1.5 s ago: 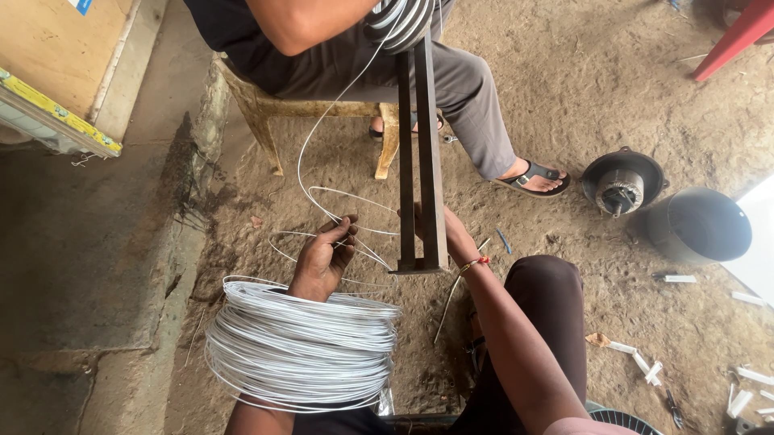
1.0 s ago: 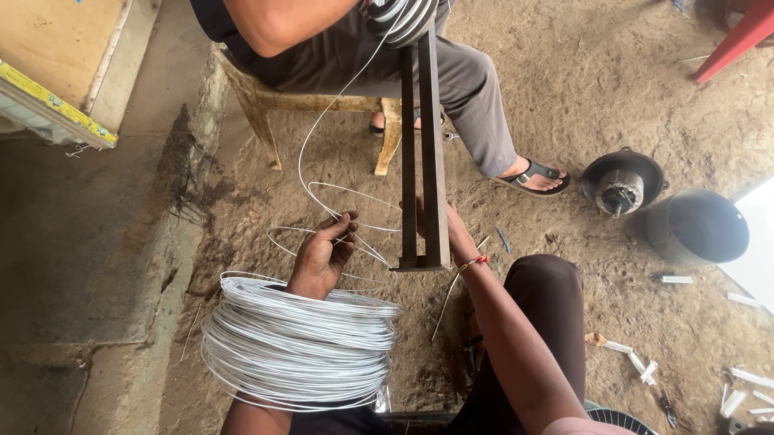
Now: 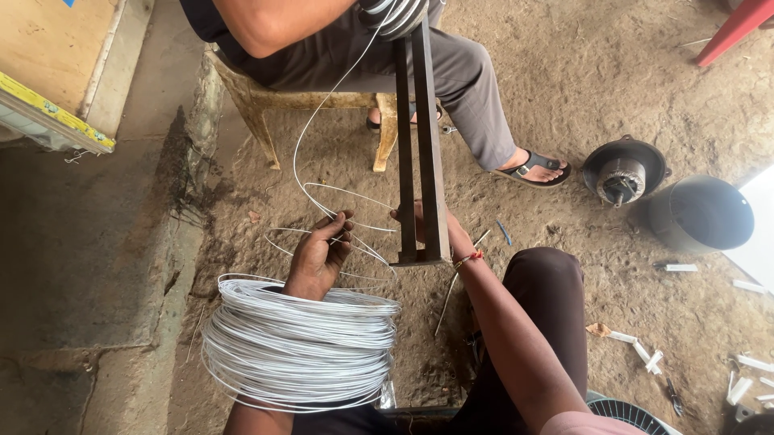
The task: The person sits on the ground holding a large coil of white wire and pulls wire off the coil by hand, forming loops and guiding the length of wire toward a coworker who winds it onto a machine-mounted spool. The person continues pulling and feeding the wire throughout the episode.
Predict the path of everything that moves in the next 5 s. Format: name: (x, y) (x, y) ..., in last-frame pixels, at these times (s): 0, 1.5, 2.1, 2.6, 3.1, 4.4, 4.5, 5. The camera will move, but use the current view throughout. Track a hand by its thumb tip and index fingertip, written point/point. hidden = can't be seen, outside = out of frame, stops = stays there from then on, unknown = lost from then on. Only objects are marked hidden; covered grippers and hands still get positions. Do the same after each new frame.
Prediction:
right hand: (388, 209)/(406, 224) (384, 220)/(405, 236) (378, 215)/(395, 224) (376, 220)/(385, 223) (378, 236)/(371, 225) (374, 235)/(377, 226) stops

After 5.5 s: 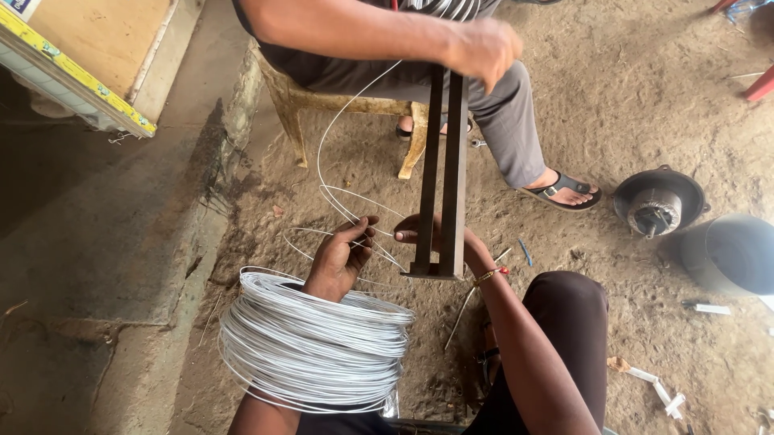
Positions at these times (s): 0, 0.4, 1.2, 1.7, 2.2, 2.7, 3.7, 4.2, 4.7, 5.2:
large coil of white wire: (314, 343) (312, 343) (309, 347) (309, 348) (309, 347) (310, 347) (311, 346) (306, 340) (356, 327) (360, 332)
dark metal winding frame with spool: (444, 152) (444, 152) (483, 155) (485, 152) (484, 153) (487, 155) (486, 153) (484, 144) (507, 121) (514, 128)
left hand: (362, 222)/(373, 223) (362, 222)/(372, 222) (358, 223)/(368, 226) (358, 222)/(368, 225) (363, 223)/(374, 226) (365, 224)/(376, 227) (369, 225)/(379, 228) (362, 229)/(372, 228) (348, 230)/(357, 233) (346, 229)/(356, 231)
right hand: (396, 238)/(400, 232) (422, 199)/(423, 203) (477, 172)/(469, 175) (487, 168)/(474, 156) (496, 175)/(476, 174) (498, 174)/(477, 176) (495, 175)/(475, 178) (486, 183)/(475, 183) (479, 184)/(467, 186) (476, 185)/(464, 185)

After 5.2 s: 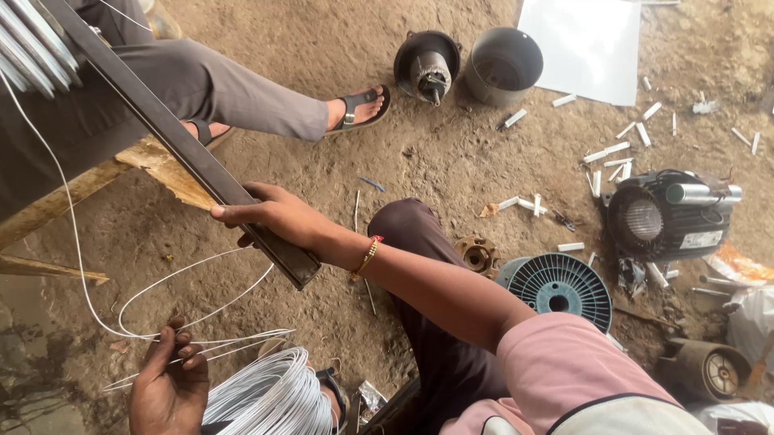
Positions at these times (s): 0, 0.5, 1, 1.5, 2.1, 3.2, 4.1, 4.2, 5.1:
large coil of white wire: (269, 399) (237, 431) outside outside outside outside outside stops
dark metal winding frame with spool: (175, 145) (201, 164) (221, 172) (233, 158) (206, 163) (226, 171) (213, 176) (213, 181) (219, 188)
left hand: (162, 333)/(178, 322) (164, 333)/(178, 324) (168, 332)/(183, 324) (171, 323)/(185, 314) (154, 340)/(171, 329) stops
right hand: (217, 213)/(222, 208) (217, 222)/(237, 186) (227, 199)/(249, 162) (245, 151)/(248, 143) (241, 154)/(220, 156) (261, 129)/(236, 151) (258, 156)/(215, 165) (256, 159)/(213, 168) (255, 163)/(217, 173)

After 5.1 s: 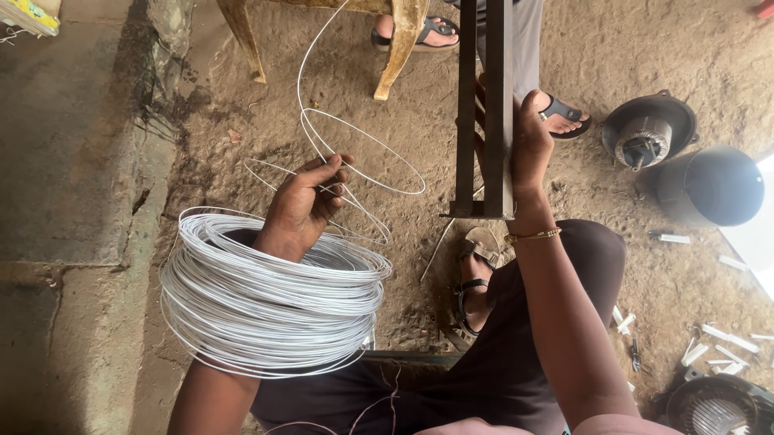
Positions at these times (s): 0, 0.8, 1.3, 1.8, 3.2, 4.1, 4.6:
large coil of white wire: (272, 296) (272, 294) (271, 296) (273, 299) (272, 269) (301, 269) (274, 290)
dark metal winding frame with spool: (484, 87) (492, 84) (497, 80) (506, 66) (496, 9) (498, 11) (496, 29)
left hand: (333, 159)/(347, 162) (334, 158)/(348, 162) (330, 158)/(344, 162) (325, 158)/(339, 161) (348, 146)/(362, 150) (355, 134)/(368, 141) (323, 143)/(337, 152)
right hand: (543, 91)/(488, 74) (567, 99)/(490, 71) (567, 96)/(488, 57) (573, 90)/(496, 51) (577, 120)/(490, 97) (570, 71)/(501, 33) (566, 106)/(503, 84)

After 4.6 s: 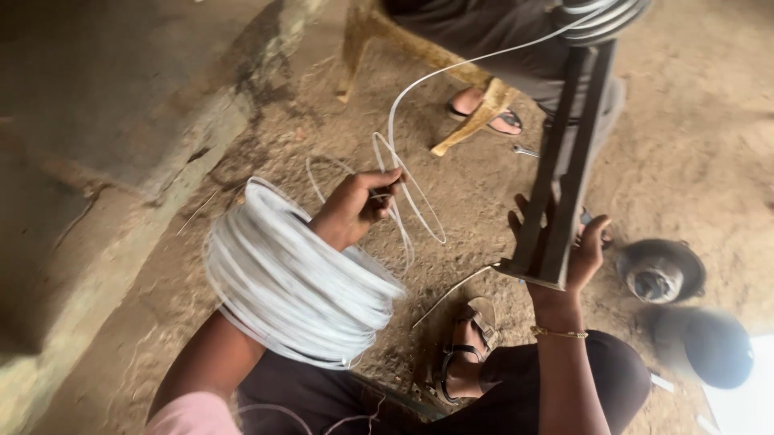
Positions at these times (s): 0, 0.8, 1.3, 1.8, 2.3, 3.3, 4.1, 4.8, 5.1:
dark metal winding frame with spool: (571, 139) (577, 137) (574, 140) (573, 144) (574, 147) (571, 147) (572, 147) (559, 151) (570, 154)
left hand: (396, 172)/(403, 183) (404, 184)/(412, 189) (402, 181)/(411, 188) (409, 187)/(418, 193) (406, 188)/(414, 194) (393, 184)/(401, 190) (397, 186)/(406, 192) (397, 189)/(405, 194) (383, 185)/(392, 191)
right hand: (610, 220)/(561, 183) (617, 185)/(569, 134) (604, 203)/(550, 157) (587, 214)/(545, 175) (610, 201)/(556, 159) (607, 211)/(548, 167) (625, 206)/(562, 161) (598, 185)/(545, 144) (592, 193)/(555, 158)

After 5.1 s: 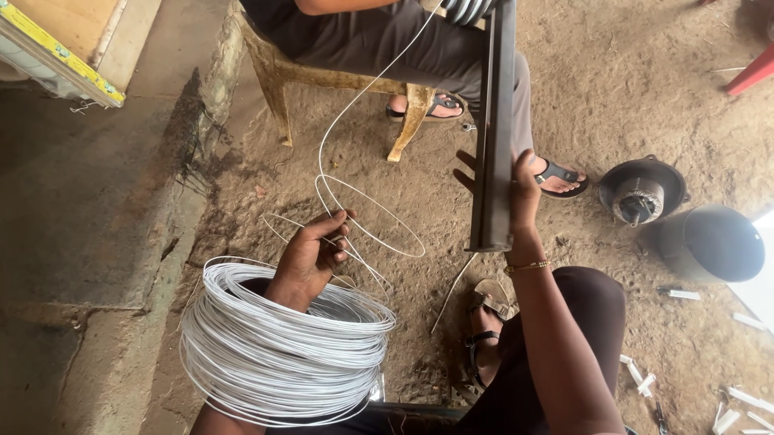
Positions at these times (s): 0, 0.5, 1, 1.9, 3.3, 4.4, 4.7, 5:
large coil of white wire: (284, 346) (290, 345) (297, 337) (294, 328) (299, 322) stops
left hand: (340, 216)/(351, 217) (349, 217)/(360, 218) (358, 215)/(369, 216) (353, 217)/(364, 218) stops
right hand: (528, 152)/(488, 130) (488, 175)/(490, 148) (486, 169)/(492, 134) (478, 179)/(491, 142) (504, 169)/(497, 162) (514, 166)/(502, 158) (528, 163)/(510, 166) (530, 155)/(515, 176)

